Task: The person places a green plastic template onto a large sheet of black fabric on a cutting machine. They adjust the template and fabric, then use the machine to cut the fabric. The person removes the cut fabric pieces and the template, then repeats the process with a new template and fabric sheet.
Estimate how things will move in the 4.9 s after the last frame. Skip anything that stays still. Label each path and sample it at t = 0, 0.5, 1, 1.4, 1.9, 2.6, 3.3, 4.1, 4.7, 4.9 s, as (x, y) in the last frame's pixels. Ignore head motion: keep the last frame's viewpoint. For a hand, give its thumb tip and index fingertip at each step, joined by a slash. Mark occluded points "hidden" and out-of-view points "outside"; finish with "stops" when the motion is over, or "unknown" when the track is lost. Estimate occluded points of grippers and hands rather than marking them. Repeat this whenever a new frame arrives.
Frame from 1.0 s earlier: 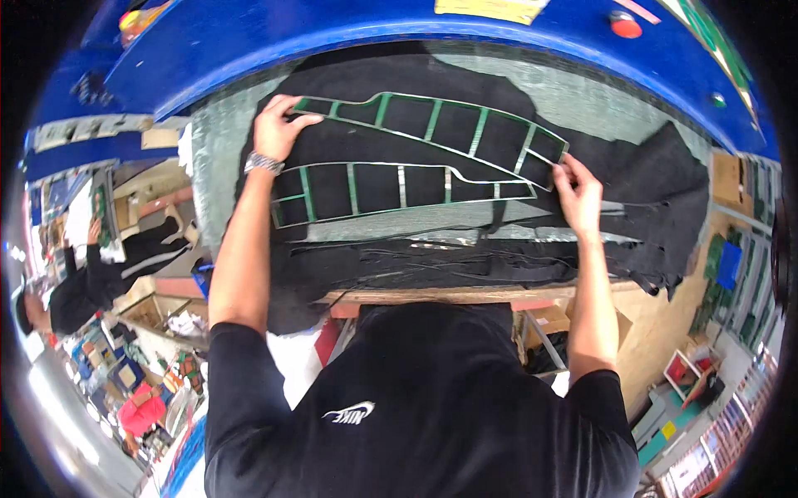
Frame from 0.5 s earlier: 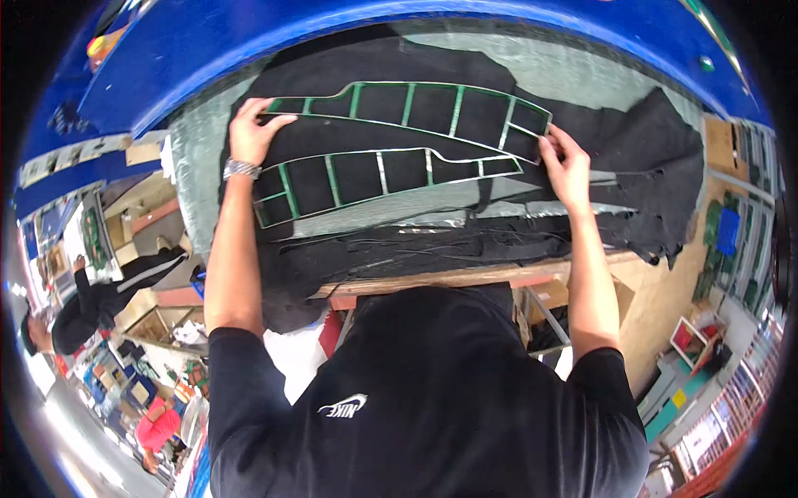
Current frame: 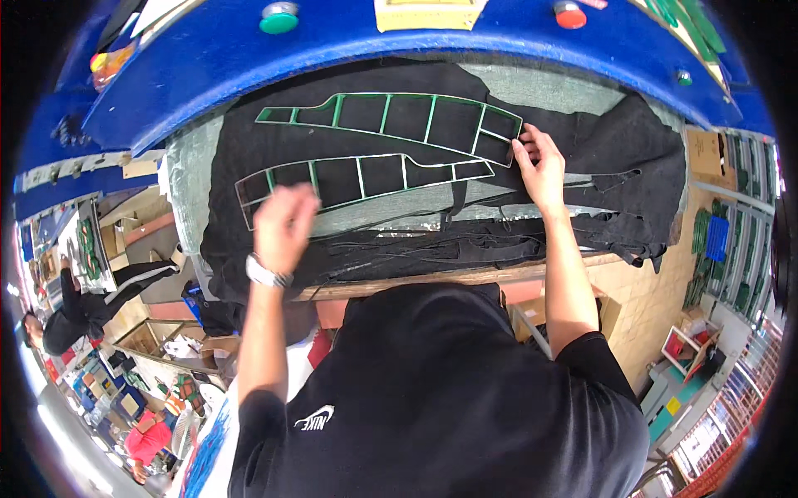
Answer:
green ladder-shaped cutting template: (399, 117) (381, 185) (381, 185) (381, 185) (381, 185) (381, 185) (381, 185) (381, 185) (381, 185) (376, 189)
green ladder-shaped cutting template: (359, 179) (359, 179) (359, 179) (359, 179) (359, 179) (359, 179) (375, 312) (396, 337) stops
long tapered black fabric piece: hidden hidden hidden hidden hidden hidden (305, 272) (237, 400) (250, 344) (238, 334)
sliding cutting table with wooden edge: (418, 202) (406, 161) (406, 181) (400, 171) (394, 151) (370, 234) stops
left hand: (314, 204)/(310, 192) (371, 247)/(365, 226) (355, 218)/(350, 200) (364, 214)/(358, 200) (362, 202)/(359, 184) (257, 265)/(256, 257) (270, 257)/(255, 249) (216, 380)/(210, 373) (288, 382)/(285, 375) (269, 372)/(263, 362)
right hand: (516, 143)/(525, 126) (710, 98)/(696, 118) (707, 155)/(695, 145) (518, 224)/(534, 196) (503, 209)/(516, 190) (410, 269)/(413, 248) (416, 359)/(406, 357) (352, 341)/(358, 336) (232, 199)/(228, 183) (357, 223)/(335, 170)

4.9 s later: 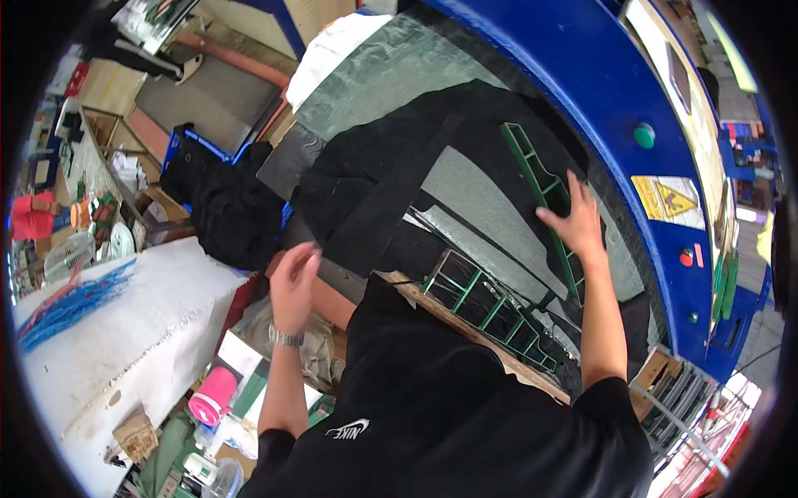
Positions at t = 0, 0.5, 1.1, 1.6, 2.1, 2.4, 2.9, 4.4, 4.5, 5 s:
green ladder-shaped cutting template: (546, 202) (558, 196) (566, 201) (557, 197) (559, 197) (559, 197) (559, 197) hidden hidden hidden
long tapered black fabric piece: (393, 199) (393, 199) (393, 199) (393, 199) (393, 199) (393, 199) (380, 214) (411, 402) (414, 410) (378, 451)
long tapered black fabric piece: hidden (542, 207) (539, 200) (533, 220) (523, 239) (471, 198) (384, 214) (412, 468) (419, 470) (397, 488)
left hand: (320, 259)/(316, 243) (517, 161)/(503, 157) (501, 142)/(494, 143) (402, 173)/(389, 132) (504, 253)/(499, 180) (434, 276)/(444, 235) (342, 281)/(346, 270) (416, 322)/(405, 304) (422, 335)/(408, 321) (418, 406)/(415, 398)
right hand: (545, 209)/(567, 173) (569, 229)/(589, 193) (577, 238)/(599, 200) (551, 214)/(569, 183) (535, 202)/(546, 191) (528, 80)/(533, 90) (459, 121)/(468, 119) (428, 461)/(428, 488) (427, 469)/(429, 492) outside

